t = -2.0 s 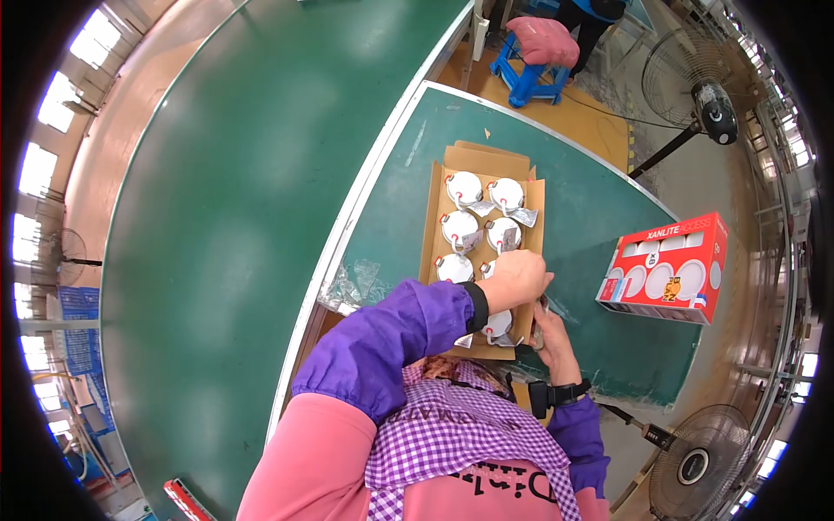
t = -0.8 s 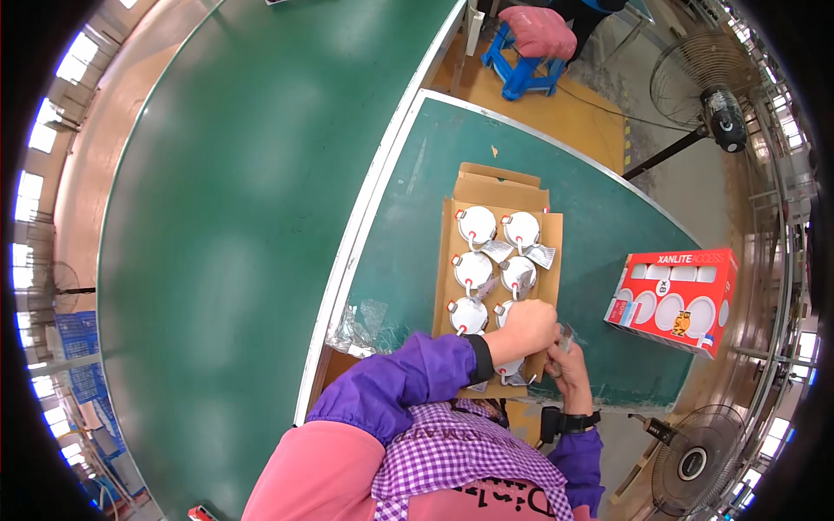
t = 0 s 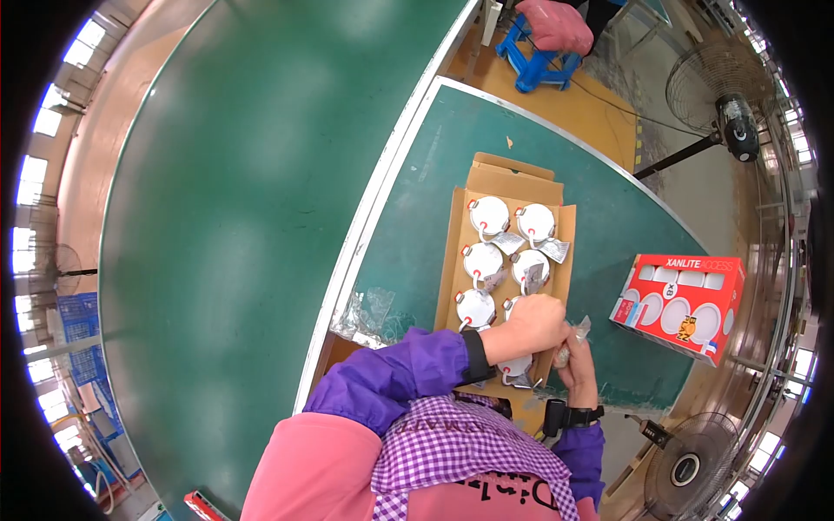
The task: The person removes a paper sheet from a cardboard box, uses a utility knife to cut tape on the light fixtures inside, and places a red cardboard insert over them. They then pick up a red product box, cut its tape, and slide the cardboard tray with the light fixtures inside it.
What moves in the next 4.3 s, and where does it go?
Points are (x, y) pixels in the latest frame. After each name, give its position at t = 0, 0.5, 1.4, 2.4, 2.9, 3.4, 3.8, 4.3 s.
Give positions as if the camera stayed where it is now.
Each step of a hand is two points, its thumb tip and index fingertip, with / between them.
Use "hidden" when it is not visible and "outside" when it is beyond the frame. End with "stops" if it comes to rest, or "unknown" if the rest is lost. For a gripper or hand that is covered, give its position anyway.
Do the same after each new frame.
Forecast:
utility knife: (572, 341) (585, 337) (611, 329) (562, 314) (539, 319) (289, 284) (271, 289) (510, 277)
red and brown cardboard tray of eight lights: (506, 284) (493, 286) (574, 298) (517, 273) (479, 277) (223, 306) (180, 323) (195, 353)
red Xanlite product box: (512, 176) (512, 176) (512, 176) (523, 176) (423, 236) (299, 313) (238, 354) (220, 326)
white paper sheet: hidden (557, 249) (557, 249) (473, 228) (413, 234) (193, 301) hidden hidden
left hand: (563, 326)/(545, 324) (549, 318)/(530, 321) (538, 333)/(523, 284) (471, 275)/(450, 259) (415, 304)/(410, 273) (216, 337)/(228, 319) (192, 359)/(199, 345) (150, 340)/(148, 341)

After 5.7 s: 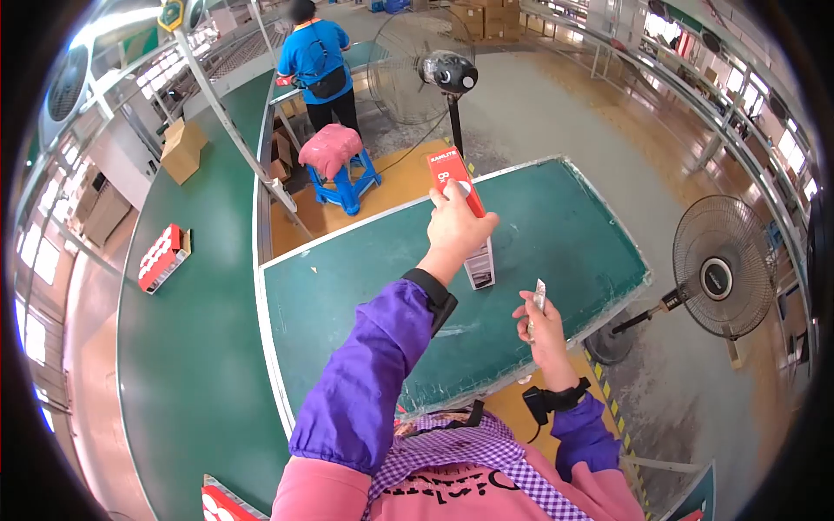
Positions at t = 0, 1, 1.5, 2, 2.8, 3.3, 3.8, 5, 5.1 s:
utility knife: (537, 303) (330, 334) (328, 329) (327, 329) (329, 325) (335, 318) (346, 320) (347, 293) (343, 292)
red Xanlite product box: (464, 215) (315, 317) (312, 319) (316, 316) (318, 316) (319, 313) (332, 305) (350, 288) (351, 288)
left hand: (489, 220)/(443, 182) (293, 355)/(271, 322) (288, 354)/(276, 312) (292, 356)/(281, 306) (294, 352)/(283, 300) (300, 353)/(281, 297) (303, 354)/(290, 292) (301, 331)/(303, 267) (301, 329)/(304, 266)
right hand: (529, 298)/(521, 292) (321, 318)/(316, 323) (320, 316)/(314, 320) (318, 318)/(312, 320) (322, 318)/(317, 321) (322, 304)/(321, 318) (330, 303)/(332, 318) (324, 290)/(329, 295) (322, 289)/(328, 299)

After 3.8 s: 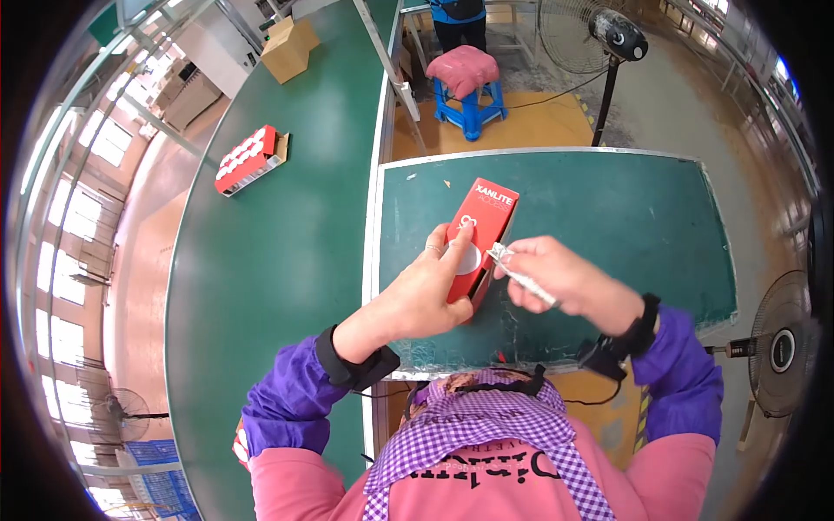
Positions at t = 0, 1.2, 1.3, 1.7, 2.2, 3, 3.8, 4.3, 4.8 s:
utility knife: (521, 275) (533, 245) (528, 242) (547, 245) (550, 217) (564, 228) (559, 277) (583, 173) (584, 170)
red Xanlite product box: (478, 242) (497, 222) (498, 223) (507, 210) (504, 209) (518, 236) (518, 257) (502, 229) (500, 211)
red and brown cardboard tray of eight lights: hidden hidden hidden hidden hidden hidden hidden (503, 234) (520, 212)
left hand: (458, 301)/(460, 223) (468, 275)/(489, 199) (470, 274)/(491, 198) (477, 266)/(495, 193) (479, 247)/(495, 181) (487, 265)/(518, 199) (480, 276)/(501, 228) (471, 185)/(474, 166) (482, 244)/(489, 215)
right hand: (508, 250)/(503, 267) (509, 234)/(506, 239) (507, 233)/(503, 243) (531, 247)/(518, 243) (519, 220)/(522, 221) (550, 243)/(537, 199) (568, 274)/(533, 231) (551, 194)/(555, 180) (556, 228)/(547, 150)

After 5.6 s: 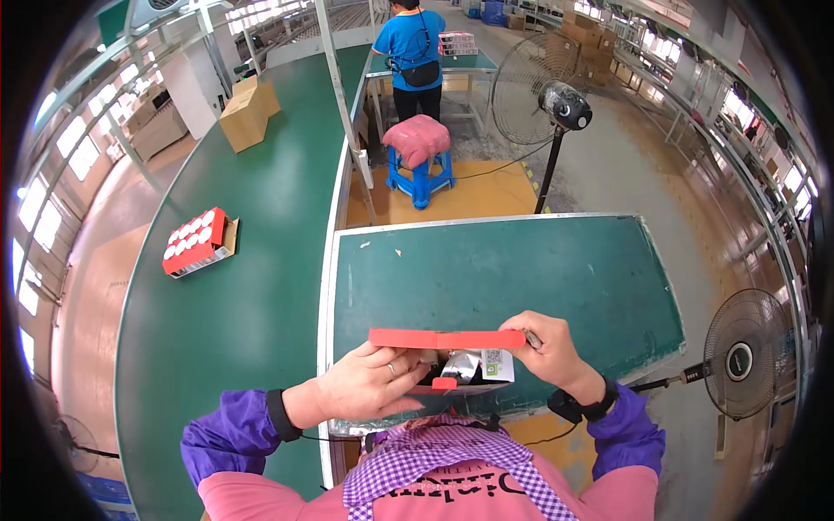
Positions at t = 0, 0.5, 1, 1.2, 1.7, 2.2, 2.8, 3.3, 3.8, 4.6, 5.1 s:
utility knife: (532, 340) (485, 397) (499, 360) (499, 350) (495, 336) (479, 315) (485, 301) (468, 299) (484, 267) (522, 331) (557, 340)
red Xanlite product box: (447, 363) (448, 369) (444, 341) (445, 336) (445, 326) (450, 317) (446, 318) (439, 315) (416, 281) (432, 329) (398, 335)
red and brown cardboard tray of eight lights: (456, 367) (452, 371) (453, 348) (450, 343) (449, 334) (449, 314) (449, 306) (443, 308) (433, 287) (495, 326) (499, 338)
left hand: (414, 407)/(424, 370) (409, 403)/(407, 383) (402, 377)/(413, 342) (398, 363)/(400, 334) (403, 341)/(383, 306) (415, 320)/(391, 299) (410, 311)/(394, 293) (372, 298)/(376, 276) (354, 311)/(374, 310) (364, 308)/(377, 318) (344, 313)/(350, 325)
right hand: (501, 343)/(505, 330) (481, 382)/(485, 373) (495, 347)/(478, 327) (498, 340)/(481, 310) (495, 336)/(483, 299) (490, 321)/(485, 300) (486, 302)/(495, 294) (478, 304)/(483, 295) (482, 276)/(502, 276) (509, 332)/(512, 330) (544, 341)/(546, 337)

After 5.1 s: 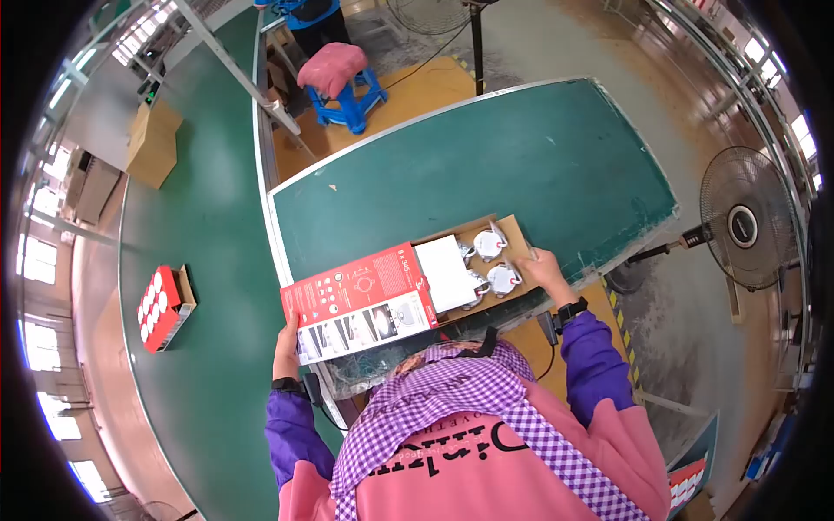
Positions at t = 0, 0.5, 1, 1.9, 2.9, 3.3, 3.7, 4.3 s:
utility knife: (533, 254) (577, 247) (556, 243) (430, 250) (534, 225) (567, 218) (415, 236) (346, 197)
red Xanlite product box: (358, 303) (345, 303) (348, 297) (332, 295) (332, 295) (332, 295) (332, 295) hidden
red and brown cardboard tray of eight lights: (467, 270) (497, 259) (502, 255) (502, 255) (509, 246) (449, 245) (331, 275) (336, 278)
white paper sheet: (443, 274) (475, 257) (480, 254) (370, 270) (346, 283) (346, 283) hidden hidden
left hand: (291, 310)/(306, 316) (282, 310)/(297, 316) (287, 302)/(294, 307) (328, 327)/(335, 324) (443, 265)/(438, 266) (365, 272)/(361, 272) (269, 303)/(264, 311) (280, 324)/(282, 330)
right hand: (517, 260)/(519, 253) (563, 250)/(565, 245) (544, 243)/(556, 242) (410, 263)/(418, 258) (578, 238)/(584, 233) (550, 224)/(553, 219) (401, 248)/(410, 250) (339, 210)/(342, 210)

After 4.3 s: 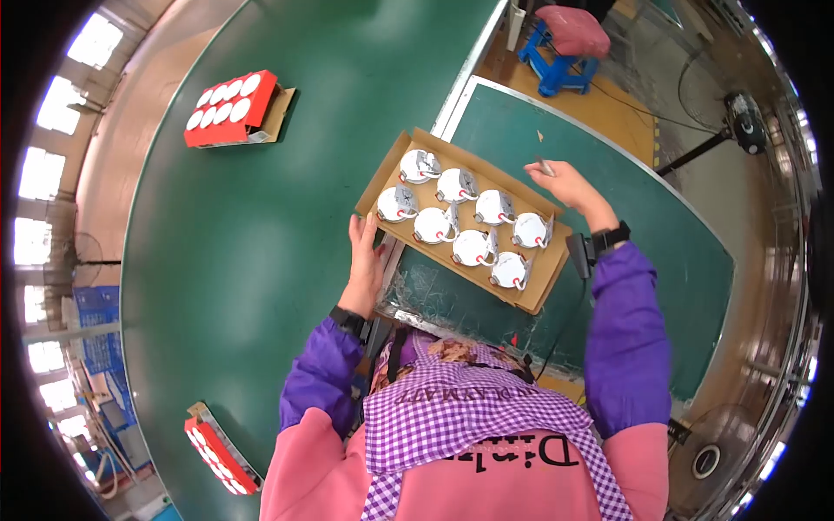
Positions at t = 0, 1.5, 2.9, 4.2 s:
utility knife: (546, 167) (542, 192) (589, 173) (587, 191)
red and brown cardboard tray of eight lights: (464, 221) (532, 225) (543, 215) (544, 201)
left hand: (371, 217)/(357, 215) (511, 176)/(505, 139) (520, 175)/(521, 118) (547, 197)/(559, 167)
right hand: (532, 171)/(528, 170) (535, 193)/(534, 190) (582, 173)/(575, 155) (585, 192)/(580, 174)

